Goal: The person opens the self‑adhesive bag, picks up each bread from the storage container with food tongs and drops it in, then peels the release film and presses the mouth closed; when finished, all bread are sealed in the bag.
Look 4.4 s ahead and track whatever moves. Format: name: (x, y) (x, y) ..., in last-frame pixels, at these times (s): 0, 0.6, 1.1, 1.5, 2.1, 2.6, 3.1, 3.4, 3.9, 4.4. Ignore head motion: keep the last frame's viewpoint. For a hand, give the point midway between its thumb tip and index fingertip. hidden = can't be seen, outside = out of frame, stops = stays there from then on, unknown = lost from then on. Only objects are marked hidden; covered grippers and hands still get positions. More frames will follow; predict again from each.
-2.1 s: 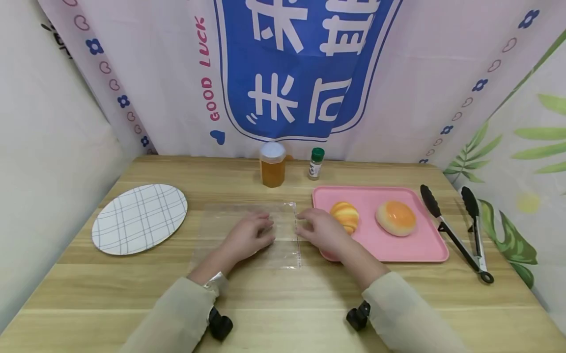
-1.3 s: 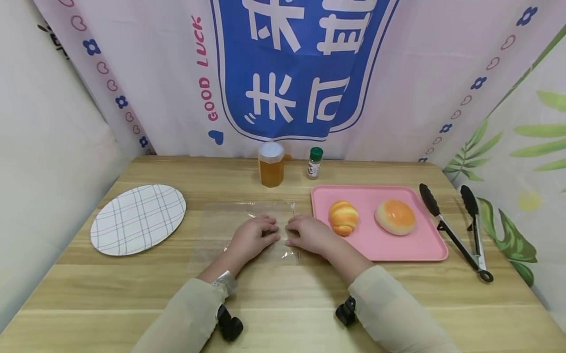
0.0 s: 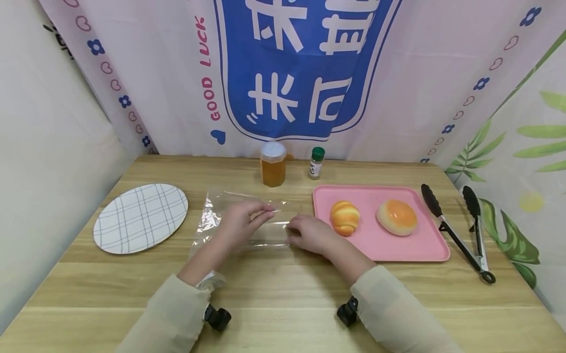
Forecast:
clear self-adhesive plastic bag: (245, 224) (252, 229) (250, 229) (250, 230) (250, 230) (250, 229) (250, 230) stops
round bun: (397, 217) (397, 217) (397, 217) (397, 217) (397, 217) (397, 217) (395, 216) (377, 207) (315, 222) (291, 234)
black and steel food tongs: (463, 234) (463, 234) (460, 226) (460, 226) (451, 236) (443, 247) (441, 248) (424, 236) (365, 237) (338, 241)
left hand: (267, 212) (264, 213) (263, 213) (263, 214) (263, 213) (262, 214) (263, 214) (263, 215) (265, 219) (270, 225)
right hand: (279, 234) (360, 211) (462, 218) (458, 226) (442, 239) (438, 250) (437, 249) (420, 242) (367, 241) (340, 244)

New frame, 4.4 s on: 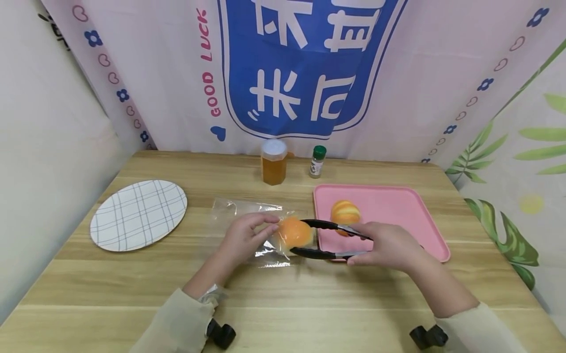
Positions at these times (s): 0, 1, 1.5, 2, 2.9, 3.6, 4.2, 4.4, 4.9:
clear self-adhesive plastic bag: (254, 231) (250, 234) (251, 238) (260, 237) stops
round bun: (293, 234) (271, 236) (271, 240) (273, 235) (234, 241) (230, 243) stops
black and steel food tongs: (341, 242) (310, 239) (309, 241) (315, 237) (295, 242) (291, 243) (290, 241) (291, 240) (298, 239)
left hand: (272, 224) (277, 223) (278, 225) (274, 226) (284, 228) (285, 230) (282, 229) stops
right hand: (341, 244) (307, 240) (305, 240) (308, 235) (289, 241) (284, 240) (283, 237) (284, 236) (289, 235)

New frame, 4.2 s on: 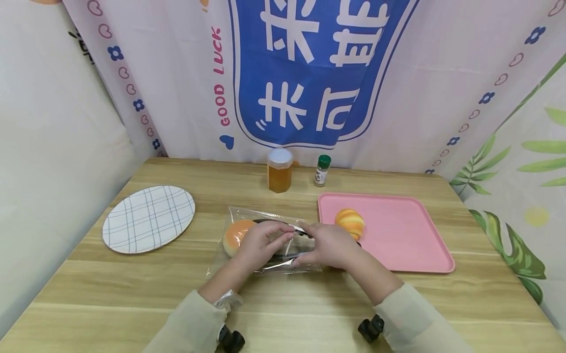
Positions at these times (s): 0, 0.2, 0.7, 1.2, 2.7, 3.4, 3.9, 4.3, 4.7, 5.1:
clear self-adhesive plastic bag: (266, 242) (267, 242) (268, 241) (269, 240) (253, 239) stops
round bun: (240, 238) (228, 234) stops
striped croissant: (349, 224) (349, 224) (349, 224) (349, 224) (349, 224) (338, 224) (309, 238) (289, 243) (279, 241) (272, 241)
black and steel food tongs: (295, 245) (296, 244) (303, 243) (312, 241) (396, 235) (387, 233) (357, 239) (335, 239) (323, 239) (311, 245)
left hand: (287, 234) (286, 234) (286, 232) (287, 232) (265, 227) (270, 228) (271, 227) stops
right hand: (288, 242) (289, 241) (294, 240) (306, 240) (392, 238) (384, 237) (357, 241) (336, 239) (320, 241) (309, 246)

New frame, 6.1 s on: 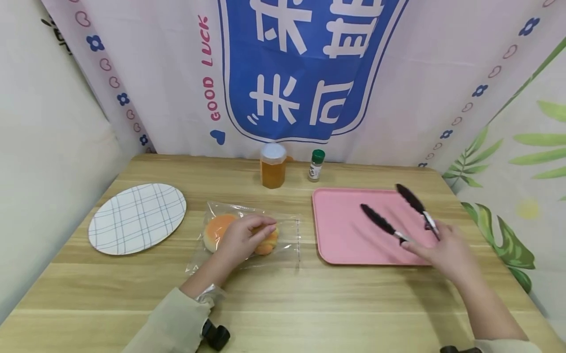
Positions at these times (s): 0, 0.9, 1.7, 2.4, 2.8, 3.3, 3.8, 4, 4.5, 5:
clear self-adhesive plastic bag: (248, 237) (248, 238) (251, 239) (251, 241) (260, 242) (261, 244) (269, 233) (283, 214) (287, 211) (287, 218)
round bun: (221, 232) (221, 232) (221, 232) (224, 236) (237, 255) (240, 253) (257, 254) (279, 244) (284, 237) (284, 236)
striped croissant: (265, 240) (265, 240) (265, 240) (271, 236) (272, 232) (271, 234) (275, 218) (283, 212) (288, 209) (287, 219)
black and steel food tongs: (414, 226) (460, 230) (464, 239) stops
left hand: (269, 226) (269, 226) (273, 220) (273, 219) (265, 211) (266, 209) (251, 192) (247, 189) (244, 191) (242, 206)
right hand: (408, 232) (458, 229) (302, 256) (279, 251) (291, 248) (292, 247) (309, 220) (320, 202) (326, 192) (326, 204)

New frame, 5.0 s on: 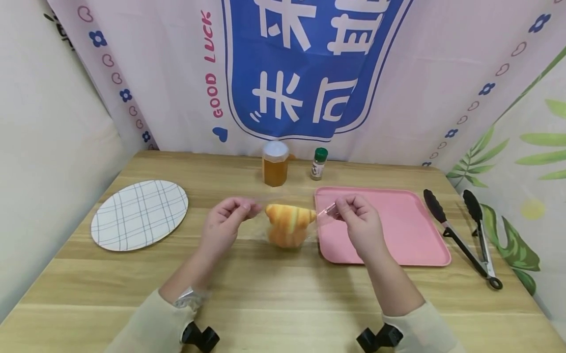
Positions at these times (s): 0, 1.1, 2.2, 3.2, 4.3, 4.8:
striped croissant: (289, 218) (292, 223) (292, 228) stops
left hand: (244, 205) (246, 196) (262, 191) (265, 194) (262, 193) (258, 190)
right hand: (328, 203) (335, 197) (262, 188) (260, 189) (267, 187) (282, 185)

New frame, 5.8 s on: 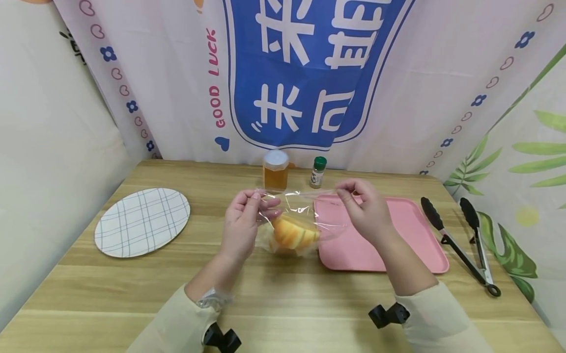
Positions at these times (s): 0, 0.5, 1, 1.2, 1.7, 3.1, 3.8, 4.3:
thin clear release film strip: (318, 192) (342, 194) (370, 197) (380, 199) (432, 211) hidden (360, 288) (370, 301)
right hand: (330, 191) (363, 191) (396, 197) (410, 200) (437, 207) (347, 283) (339, 276) (346, 248)

